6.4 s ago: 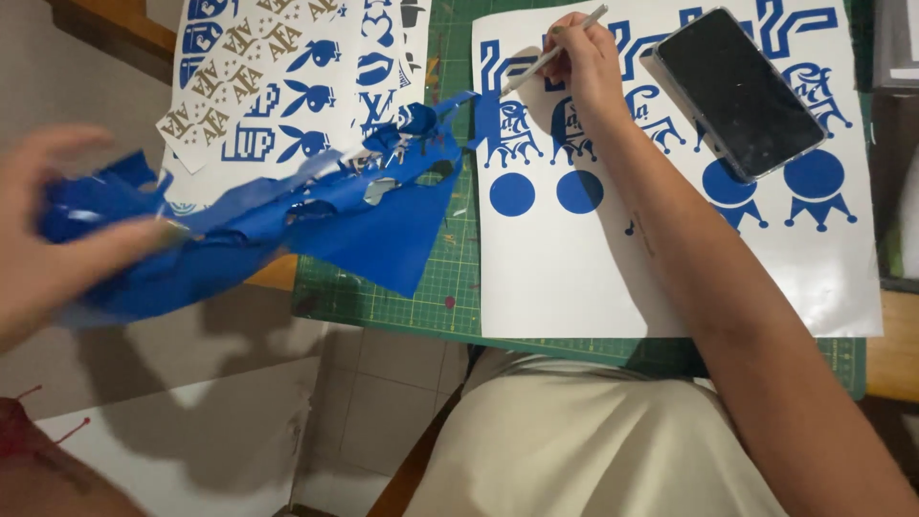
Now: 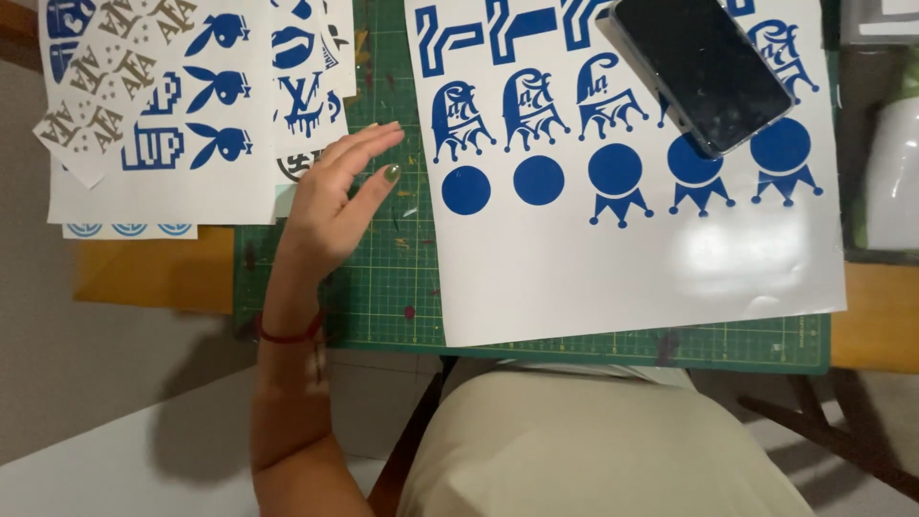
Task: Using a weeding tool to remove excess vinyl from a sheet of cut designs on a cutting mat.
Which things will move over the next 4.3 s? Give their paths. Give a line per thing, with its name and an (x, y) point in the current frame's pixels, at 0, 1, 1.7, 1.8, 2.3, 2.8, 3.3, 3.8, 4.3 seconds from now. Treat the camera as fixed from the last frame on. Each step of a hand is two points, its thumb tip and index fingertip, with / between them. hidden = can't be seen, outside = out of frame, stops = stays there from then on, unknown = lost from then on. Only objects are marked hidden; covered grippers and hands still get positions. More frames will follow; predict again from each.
silver pen-shaped weeding tool: hidden hidden (531, 101) (532, 102) (524, 112) (526, 115) (531, 120) (531, 102) (531, 104)
left hand: (390, 172)/(403, 138) (443, 126)/(458, 88) (455, 138)/(458, 88) (455, 138)/(459, 88) (456, 139)/(459, 87) (456, 139)/(459, 89) (453, 138)/(464, 94) (457, 140)/(458, 83) (437, 125)/(435, 72)

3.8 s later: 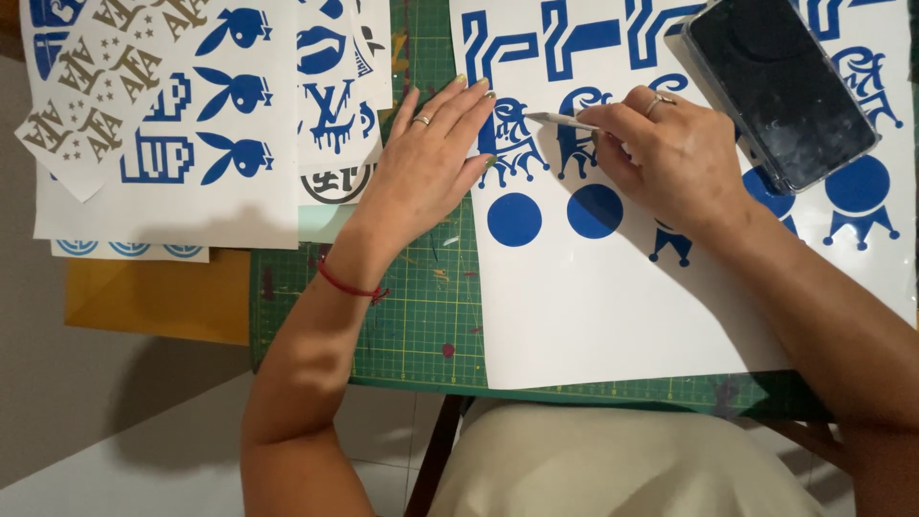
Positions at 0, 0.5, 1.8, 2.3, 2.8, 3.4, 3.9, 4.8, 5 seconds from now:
silver pen-shaped weeding tool: (577, 124) (577, 126) (554, 132) (569, 121) (653, 110) (761, 96) outside outside outside
black smartphone in clear case: (780, 93) (780, 93) (780, 93) (780, 93) (768, 79) (754, 63) outside outside outside
white sheet with blue crown designs: (682, 178) (682, 178) (682, 178) (682, 178) (682, 178) (659, 183) (610, 117) (631, 123) (630, 136)
left hand: (489, 160)/(493, 98) (468, 143)/(468, 85) (456, 150)/(459, 91) (471, 145)/(480, 101) (475, 118)/(483, 77) (535, 3)/outside outside (663, 444)/(684, 410) (595, 346)/(608, 277)
right hand: (592, 132)/(583, 107) (588, 140)/(578, 105) (571, 142)/(557, 120) (591, 125)/(582, 102) unknown

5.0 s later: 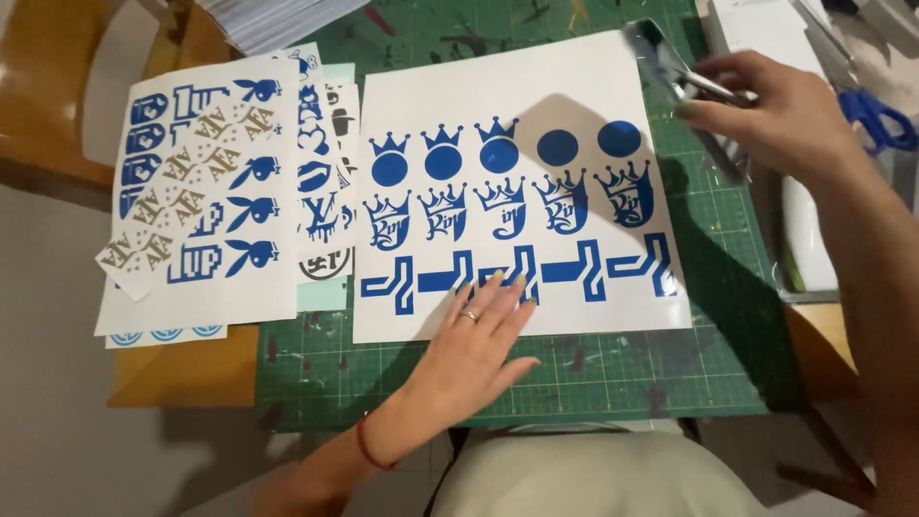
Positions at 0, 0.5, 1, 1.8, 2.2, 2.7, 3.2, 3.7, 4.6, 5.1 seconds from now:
silver pen-shaped weeding tool: (715, 89) hidden hidden (642, 319) (658, 318) (698, 312) (710, 303) (663, 323) (650, 315) (653, 317)
white sheet with blue crown designs: (510, 194) (523, 240) (522, 243) (515, 248) stops
left hand: (535, 362)/(534, 303) (560, 438)/(566, 384) (535, 450)/(553, 403) (562, 333)/(554, 251) (567, 332)/(551, 254) (594, 314)/(586, 239) (595, 311)/(576, 228) (596, 312)/(587, 243) (596, 309)/(595, 251) (567, 312)/(596, 250)

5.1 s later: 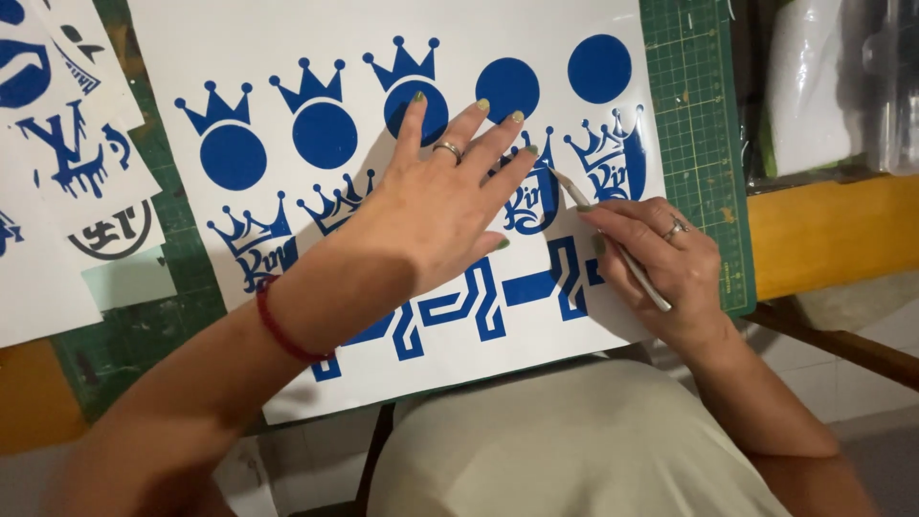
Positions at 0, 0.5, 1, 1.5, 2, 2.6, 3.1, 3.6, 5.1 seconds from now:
silver pen-shaped weeding tool: (609, 237) (611, 230) (609, 236) (611, 233) (640, 247) (631, 241) (634, 253) (625, 244) (623, 240)
left hand: (502, 237)/(533, 146) (516, 201)/(546, 154) (496, 191)/(539, 154) (527, 179)/(541, 158) (530, 170)/(537, 154) (525, 172)/(541, 154) (508, 175)/(539, 159) (510, 171)/(535, 157) (523, 191)/(544, 174)
right hand: (601, 240)/(591, 214) (603, 235)/(594, 206) (602, 239)/(588, 212) (601, 236)/(592, 207) (643, 244)/(618, 228) (630, 238)/(608, 221) (635, 248)/(610, 233) (625, 243)/(602, 221) (619, 238)/(600, 216)

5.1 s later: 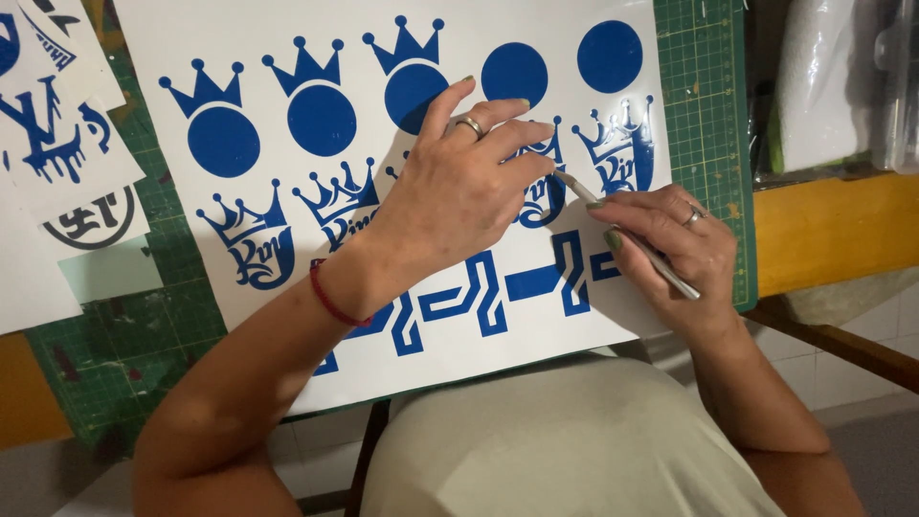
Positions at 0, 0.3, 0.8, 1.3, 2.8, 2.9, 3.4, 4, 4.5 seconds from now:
silver pen-shaped weeding tool: (626, 234) (625, 239) (646, 252) (643, 267) (645, 255) (645, 257) (639, 247) (637, 225) (639, 227)
left hand: (525, 182)/(547, 165) (536, 178)/(554, 155) (548, 180)/(560, 162) (542, 186)/(558, 159) (552, 188)/(574, 166) (548, 185)/(571, 160) (561, 199)/(580, 157) (558, 181)/(587, 160) (557, 177)/(584, 161)
right hand: (622, 232)/(603, 209) (620, 240)/(602, 218) (652, 254)/(625, 234) (641, 257)/(614, 246) (646, 247)/(617, 237) (646, 251)/(616, 238) (631, 241)/(607, 232) (636, 217)/(606, 208) (642, 217)/(612, 210)

